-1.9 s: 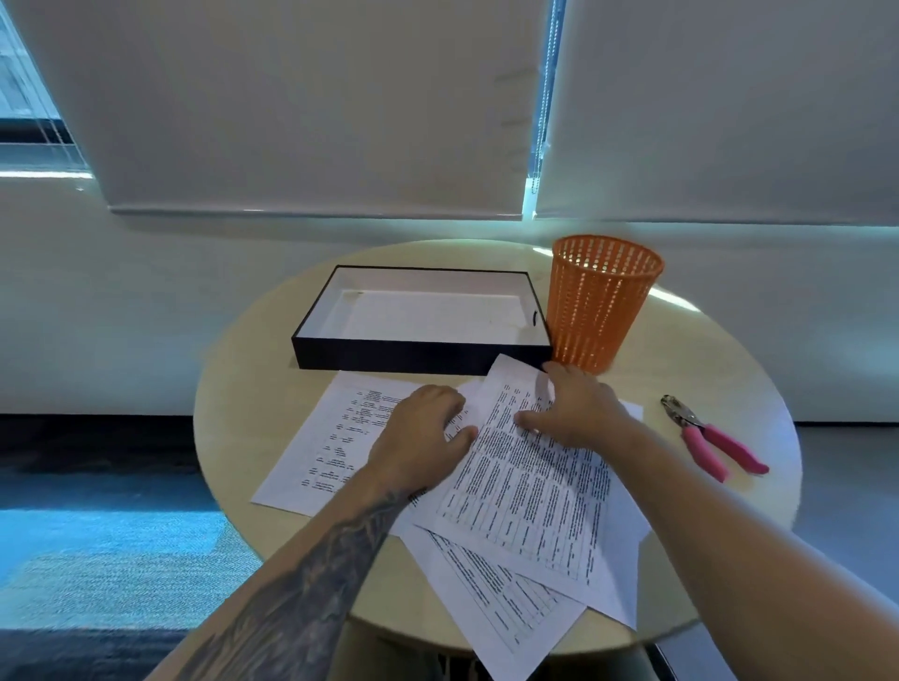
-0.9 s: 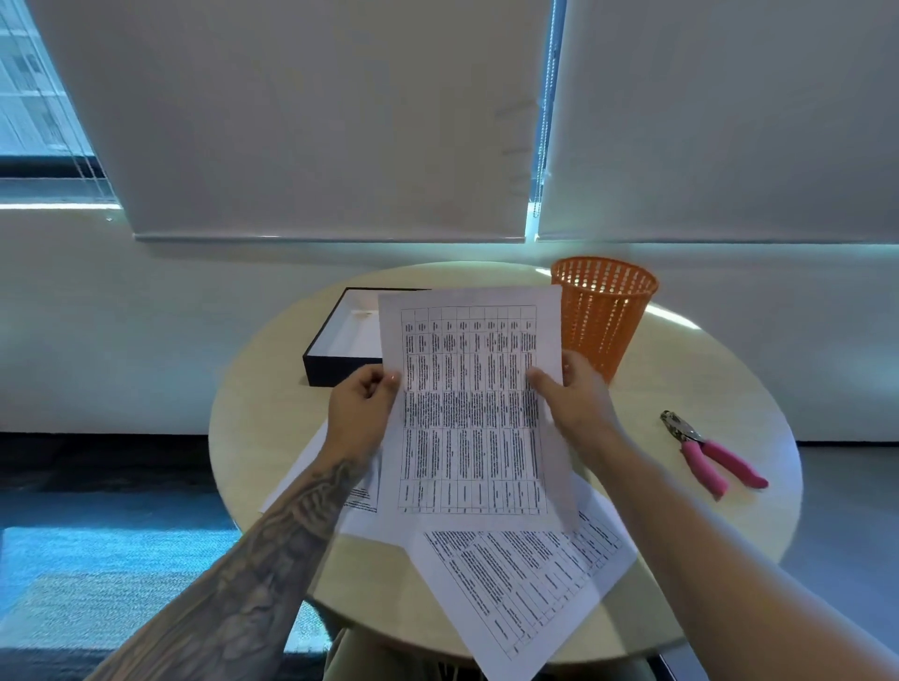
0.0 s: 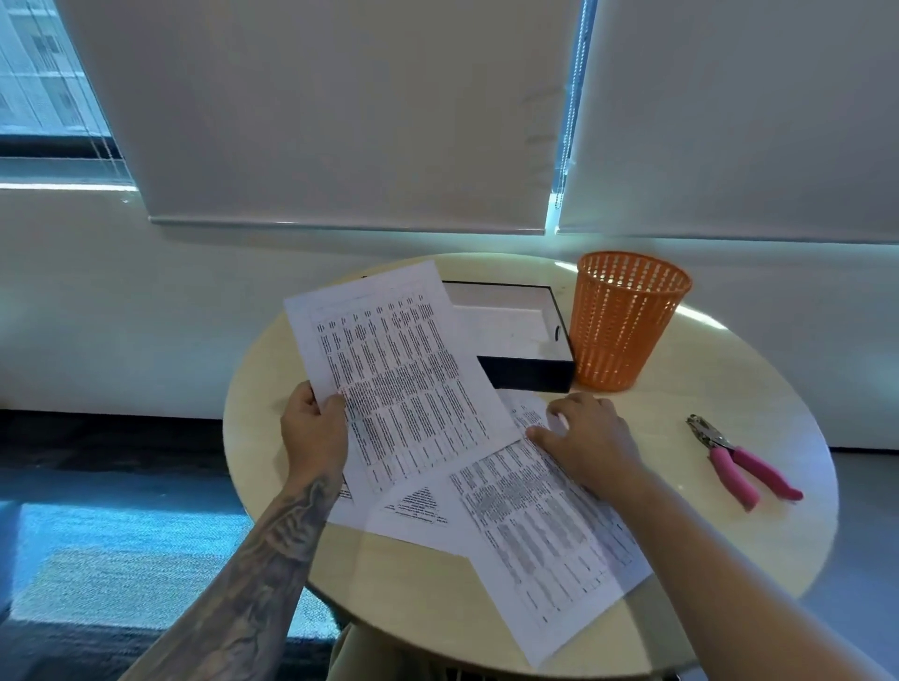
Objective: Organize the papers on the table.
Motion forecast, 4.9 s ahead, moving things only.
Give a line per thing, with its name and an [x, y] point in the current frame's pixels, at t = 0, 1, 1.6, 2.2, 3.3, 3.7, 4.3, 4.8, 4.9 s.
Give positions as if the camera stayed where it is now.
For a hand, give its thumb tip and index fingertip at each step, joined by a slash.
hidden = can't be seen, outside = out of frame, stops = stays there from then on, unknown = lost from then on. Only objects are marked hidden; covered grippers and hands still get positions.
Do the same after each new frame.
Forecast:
printed paper sheet: [399, 382] [377, 366] [416, 432] hidden hidden hidden hidden hidden hidden
printed paper sheet: [534, 517] [592, 504] [545, 436] [532, 370] [409, 325] [385, 308] [363, 313] [369, 337] [376, 355]
printed paper sheet: [407, 506] [407, 506] [407, 506] [407, 506] [407, 506] [510, 524] [560, 541] [530, 484] [525, 426]
left hand: [336, 401]/[343, 384] [322, 395]/[325, 375] [422, 380]/[445, 381] [423, 345]/[430, 333] [349, 341]/[356, 330] [328, 332]/[333, 325] [311, 340]/[315, 330] [328, 369]/[334, 360] [359, 371]/[370, 359]
right hand: [529, 426]/[551, 409] [585, 412]/[583, 368] [576, 362]/[588, 357] [582, 316]/[582, 296] [508, 418]/[510, 392] [528, 429]/[550, 433] [552, 466]/[543, 429] [553, 404]/[555, 392] [558, 379]/[559, 370]

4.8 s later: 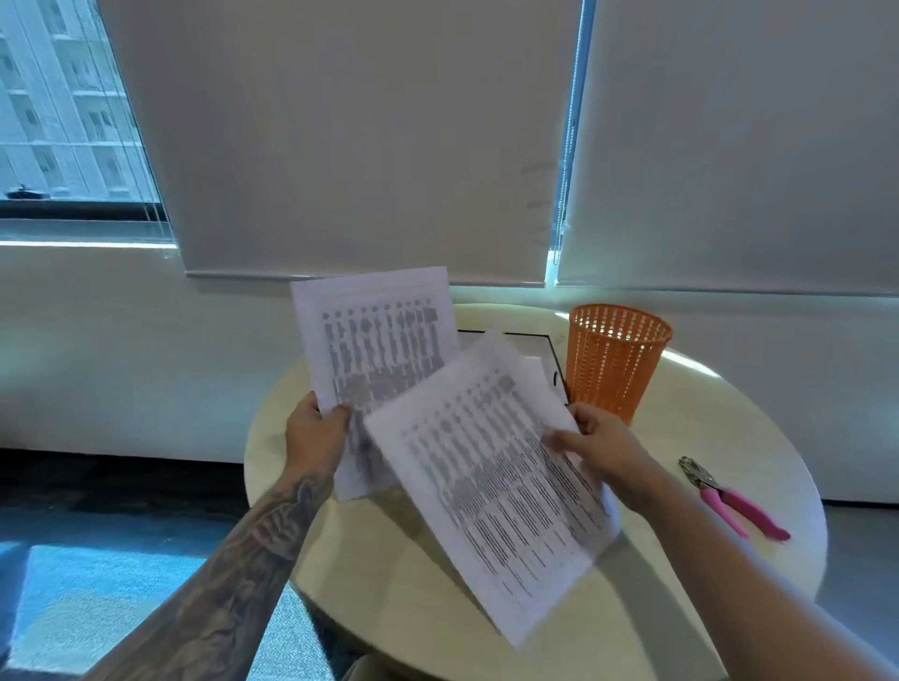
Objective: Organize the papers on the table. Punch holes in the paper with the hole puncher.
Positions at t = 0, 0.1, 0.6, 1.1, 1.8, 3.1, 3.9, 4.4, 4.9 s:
printed paper sheet: [499, 477] [496, 435] [494, 375] [500, 402] [479, 321] [496, 401] [498, 376] [489, 396] [484, 402]
left hand: [343, 407]/[349, 399] [371, 409]/[381, 399] [429, 385]/[435, 374] [434, 402]/[438, 388] [424, 368]/[424, 352] [397, 430]/[405, 407] [384, 385]/[362, 389] [487, 449]/[482, 437] [473, 452]/[468, 441]
right hand: [546, 441]/[549, 431] [550, 418]/[552, 410] [563, 386]/[570, 365] [556, 407]/[557, 392] [528, 399]/[529, 375] [560, 439]/[554, 408] [550, 409]/[552, 386] [529, 426]/[535, 402] [618, 450]/[628, 437]

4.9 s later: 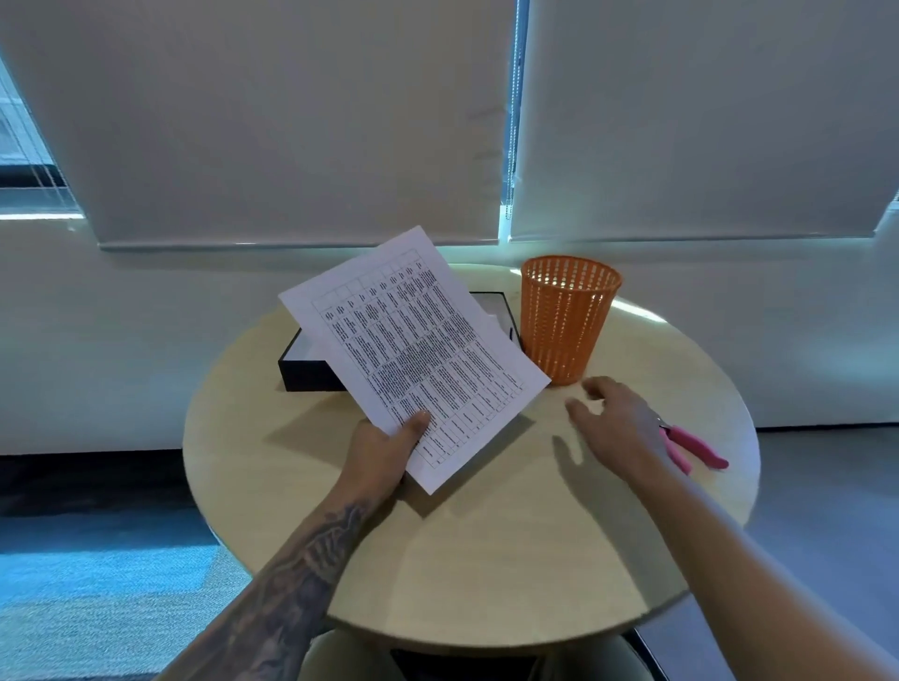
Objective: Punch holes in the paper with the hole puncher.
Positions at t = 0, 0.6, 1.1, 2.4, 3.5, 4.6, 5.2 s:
printed paper sheet: [417, 359] [405, 360] [390, 354] [374, 355] [374, 356] [396, 358] [398, 357]
pink-handled hole puncher: [683, 444] [572, 440] [528, 456] [487, 487] [473, 485] [482, 487] [481, 489]
left hand: [428, 415]/[422, 404] [421, 409]/[416, 407] [412, 405]/[407, 415] [398, 400]/[388, 422] [397, 401]/[397, 420] [411, 408]/[412, 421] [412, 408]/[411, 419]
right hand: [572, 400]/[582, 387] [564, 447]/[558, 416] [518, 469]/[531, 461] [480, 473]/[491, 495] [461, 471]/[481, 499] [470, 470]/[500, 507] [468, 471]/[499, 508]

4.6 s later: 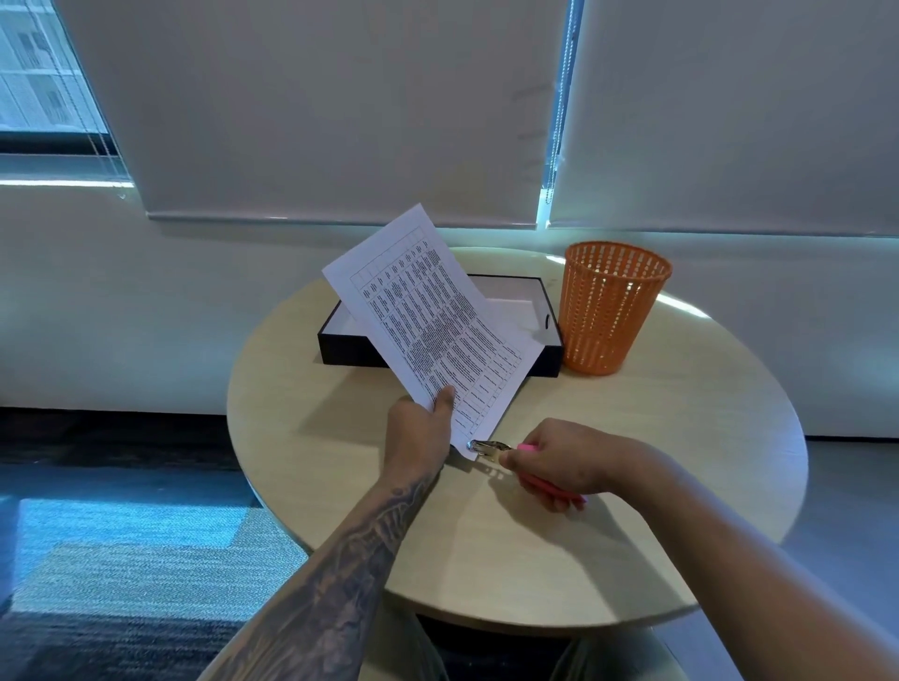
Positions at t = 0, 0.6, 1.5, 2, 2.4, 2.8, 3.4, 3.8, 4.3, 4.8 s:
printed paper sheet: [435, 337] [438, 336] [421, 326] [405, 337] [407, 337] [409, 338] [412, 338] [415, 339] [432, 346] [439, 349]
pink-handled hole puncher: [525, 468] [524, 468] [539, 457] [548, 437] [549, 433] [549, 432] [546, 434] [545, 435] [545, 446] [542, 448]
left hand: [448, 387]/[449, 400] [449, 387]/[447, 399] [445, 385]/[442, 397] [434, 389]/[426, 407] [434, 391]/[424, 409] [437, 391]/[432, 413] [439, 393]/[428, 414] [439, 392]/[428, 413] [445, 403]/[444, 413] [445, 402]/[447, 419]
right hand: [506, 452]/[534, 491] [504, 453]/[533, 492] [516, 446]/[540, 474] [533, 425]/[550, 458] [534, 418]/[549, 451] [534, 421]/[550, 452] [528, 418]/[547, 453] [525, 420]/[546, 454] [522, 427]/[551, 464] [522, 430]/[548, 466]

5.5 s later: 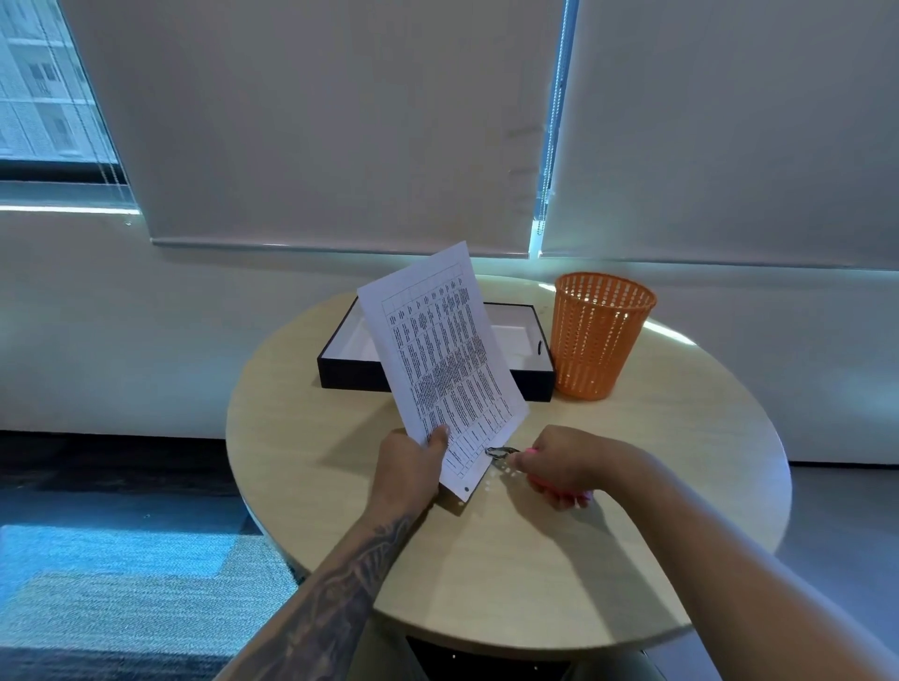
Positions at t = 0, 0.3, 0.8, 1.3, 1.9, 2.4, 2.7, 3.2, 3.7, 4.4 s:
printed paper sheet: [444, 375] [427, 375] [430, 374] [440, 367] [422, 325] [378, 321] [357, 301] [375, 283] [387, 289] [394, 313]
pink-handled hole puncher: [534, 473] [543, 470] [585, 394] [561, 383] [543, 361] [530, 410] [526, 425] [517, 435] [515, 434] [519, 455]
left hand: [444, 428]/[443, 448] [439, 421]/[439, 438] [421, 426]/[417, 425] [416, 415]/[410, 421] [474, 430]/[487, 455] [444, 406]/[462, 436] [435, 378]/[450, 397] [451, 364]/[464, 381] [459, 371]/[473, 393] [462, 391]/[475, 407]
right hand: [513, 455]/[544, 488] [514, 451]/[542, 485] [555, 403]/[558, 399] [524, 396]/[522, 387] [506, 374]/[503, 365] [519, 395]/[513, 416] [522, 390]/[497, 432] [505, 404]/[495, 456] [502, 402]/[495, 456] [504, 415]/[503, 474]

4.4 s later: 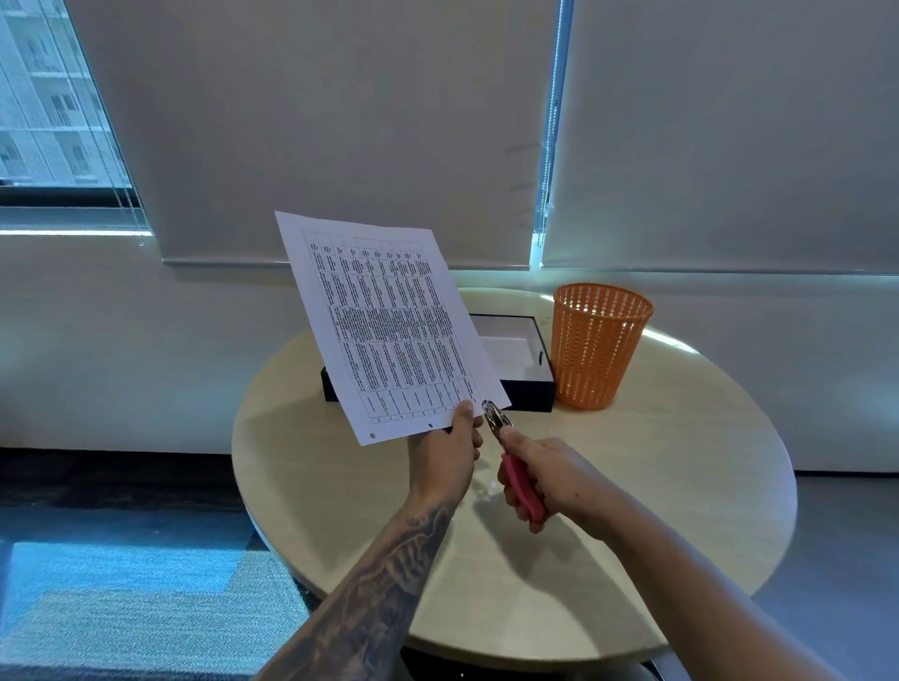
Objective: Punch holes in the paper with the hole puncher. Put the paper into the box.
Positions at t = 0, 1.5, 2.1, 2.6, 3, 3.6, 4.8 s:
printed paper sheet: [393, 326] [452, 353] [462, 351] [456, 348] [434, 339] [460, 329] [463, 348]
pink-handled hole puncher: [514, 463] [515, 493] [515, 494] [523, 497] [589, 457] [579, 477] [579, 477]
left hand: [460, 401]/[473, 417] [471, 435]/[466, 445] [473, 435]/[473, 459] [478, 433]/[465, 442] [472, 432]/[475, 475] [487, 433]/[488, 473] [409, 382]/[415, 363]
right hand: [501, 425]/[501, 483] [503, 448]/[507, 490] [500, 451]/[502, 500] [505, 454]/[508, 516] [569, 455]/[595, 466] [526, 340]/[518, 331] [516, 373]/[509, 353]

